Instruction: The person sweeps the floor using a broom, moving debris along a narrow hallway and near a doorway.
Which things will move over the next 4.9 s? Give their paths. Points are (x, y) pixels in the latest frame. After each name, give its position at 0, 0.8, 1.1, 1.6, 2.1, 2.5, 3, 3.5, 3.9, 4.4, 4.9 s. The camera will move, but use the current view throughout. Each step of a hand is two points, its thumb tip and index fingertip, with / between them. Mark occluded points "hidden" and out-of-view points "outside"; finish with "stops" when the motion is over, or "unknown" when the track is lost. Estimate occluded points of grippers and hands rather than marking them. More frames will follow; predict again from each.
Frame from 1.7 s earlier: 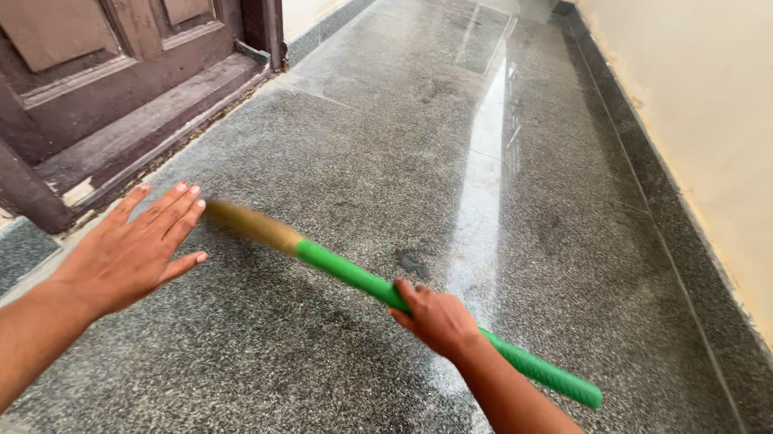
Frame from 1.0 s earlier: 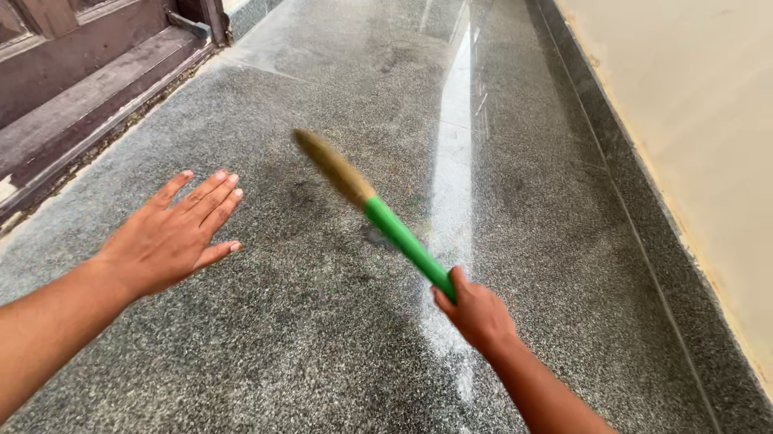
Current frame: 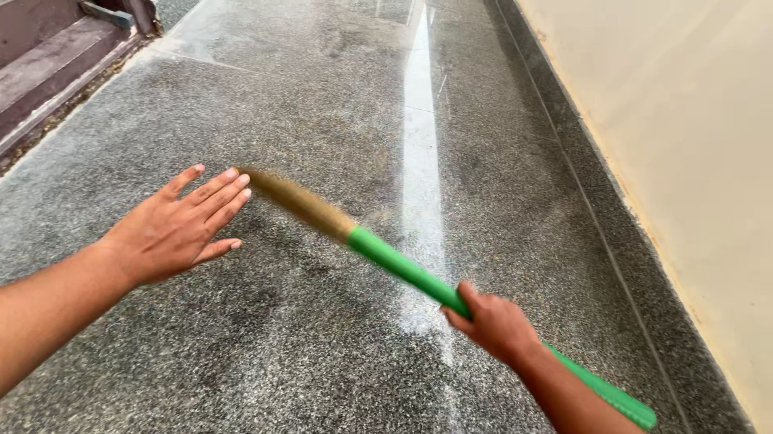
grass broom with green handle: (379, 253) (439, 252) (421, 383) (479, 259) (506, 326) (491, 193) (429, 219) (434, 318) (420, 257) (476, 269) (451, 269)
left hand: (238, 247)/(251, 187) (337, 243)/(351, 182) (319, 252)/(336, 193) (330, 259)/(347, 198) (330, 260)/(346, 203) (435, 226)/(403, 221) (379, 255)/(363, 232) (360, 325)/(360, 296) (373, 272)/(366, 251) (419, 270)/(411, 252) (411, 279)/(400, 264)
right hand: (450, 309)/(469, 308) (498, 330)/(513, 337) outside (521, 343)/(534, 354) (563, 411)/(577, 417) (461, 273)/(461, 285) (493, 263)/(514, 231) (538, 245)/(562, 203) (578, 213)/(605, 170) (578, 148)/(596, 104) (567, 165)/(592, 129)

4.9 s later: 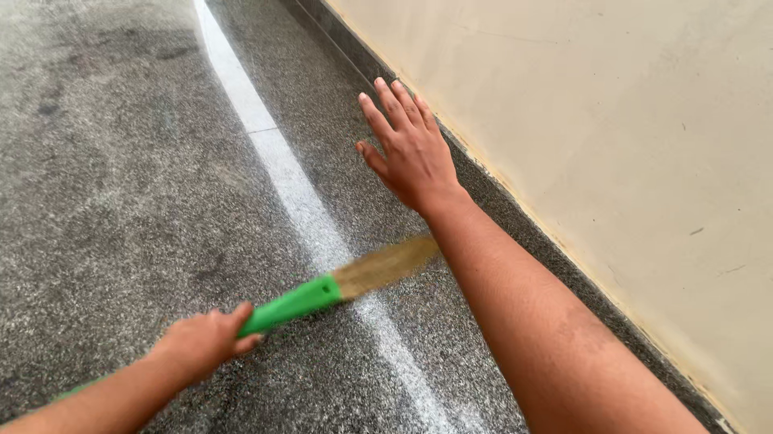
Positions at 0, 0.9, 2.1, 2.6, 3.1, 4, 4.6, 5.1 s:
grass broom with green handle: (307, 299) (398, 338) (404, 296) (322, 234) (409, 318) (332, 359) (195, 223) (397, 330)
left hand: (263, 341)/(244, 327) (354, 368)/(339, 346) (384, 322)/(366, 309) (286, 281)/(265, 276) (407, 336)/(389, 321) (263, 398)/(245, 380) (156, 288)/(128, 291) (359, 355)/(341, 334)
right hand: (358, 148)/(363, 98) (361, 209)/(364, 168) (392, 230)/(407, 187) (384, 218)/(401, 175) (359, 216)/(373, 172) (376, 203)/(388, 162) (361, 196)/(374, 156) (374, 193)/(389, 156)

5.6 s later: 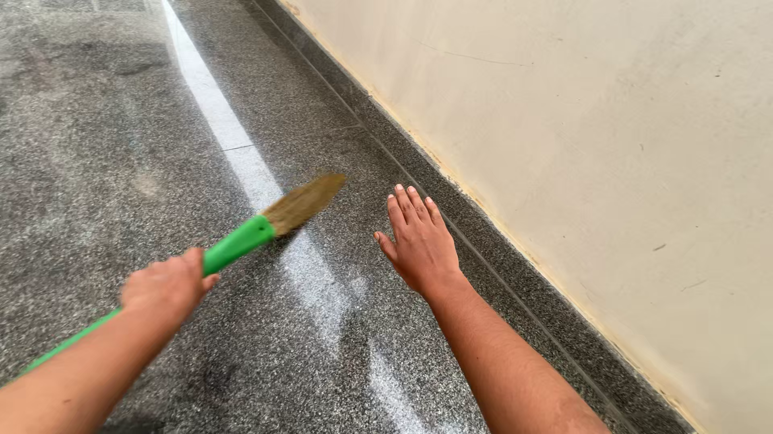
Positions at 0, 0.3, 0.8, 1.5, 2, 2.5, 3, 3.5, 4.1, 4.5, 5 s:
grass broom with green handle: (244, 240) (228, 217) (350, 286) (247, 167) (317, 192) (394, 240) (321, 194) (371, 223) (310, 186) (331, 220) (245, 198)
left hand: (216, 277)/(189, 272) (200, 285)/(185, 250) (285, 339)/(275, 322) (261, 239)/(246, 251) (252, 247)/(222, 221) (149, 290)/(118, 233) (146, 277)/(119, 220) (65, 310)/(38, 245) (77, 281)/(54, 218) (67, 276)/(45, 210) (74, 268)/(45, 202)
right hand: (375, 233)/(390, 195) (379, 233)/(394, 195) (364, 226)/(380, 189) (333, 255)/(350, 247) (341, 253)/(355, 246) (402, 280)/(414, 277) (349, 250)/(360, 235) (374, 259)/(387, 259) (324, 233)/(338, 224) (335, 260)/(348, 254) (267, 256)/(280, 243)

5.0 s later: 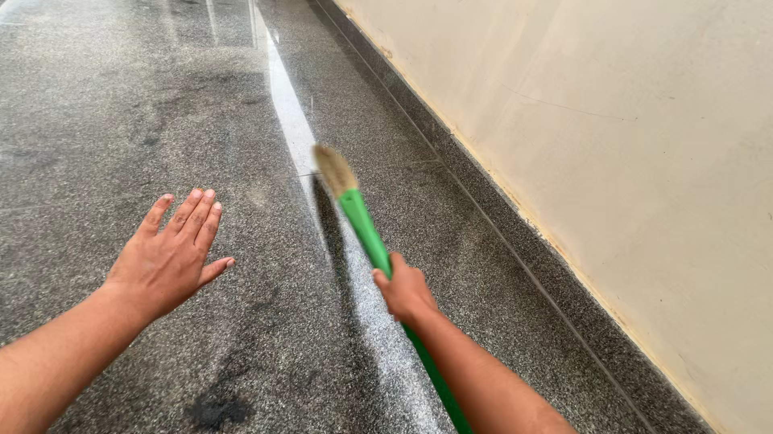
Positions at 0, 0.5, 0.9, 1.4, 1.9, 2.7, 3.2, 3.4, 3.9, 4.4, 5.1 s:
grass broom with green handle: (360, 217) (382, 246) (238, 243) (106, 339) (119, 254) outside outside outside outside (52, 258) (101, 404)
left hand: (230, 263)/(218, 206) (170, 258)/(154, 198) (63, 260)/(31, 189) outside outside outside outside outside outside outside outside
right hand: (373, 274)/(384, 263) (400, 302)/(414, 289) (299, 314)/(314, 292) (230, 354)/(221, 323) (214, 300)/(227, 285) (44, 346)/(52, 318) (63, 326)/(90, 305) (19, 423)/(35, 398) (40, 416)/(56, 383) (131, 292)/(149, 274) (240, 364)/(227, 337)

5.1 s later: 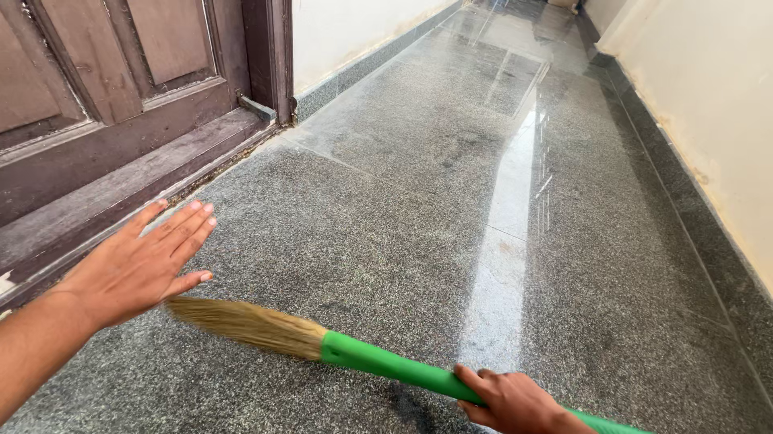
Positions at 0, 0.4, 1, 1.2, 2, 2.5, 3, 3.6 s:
grass broom with green handle: (360, 356) (470, 273) (395, 350) (440, 376) (491, 354) (566, 373) (538, 283) (503, 289)
left hand: (204, 283)/(213, 218) (255, 296)/(265, 235) (345, 245)/(361, 190) (353, 255)/(367, 204) (396, 273)/(416, 224) (426, 292)/(449, 247) (422, 284)/(445, 235) (448, 281)/(466, 232)
right hand: (461, 403)/(458, 371) (510, 339)/(528, 335) (488, 406)/(500, 387) outside/(550, 422) outside outside (582, 378)/(589, 384) (544, 359)/(560, 361)

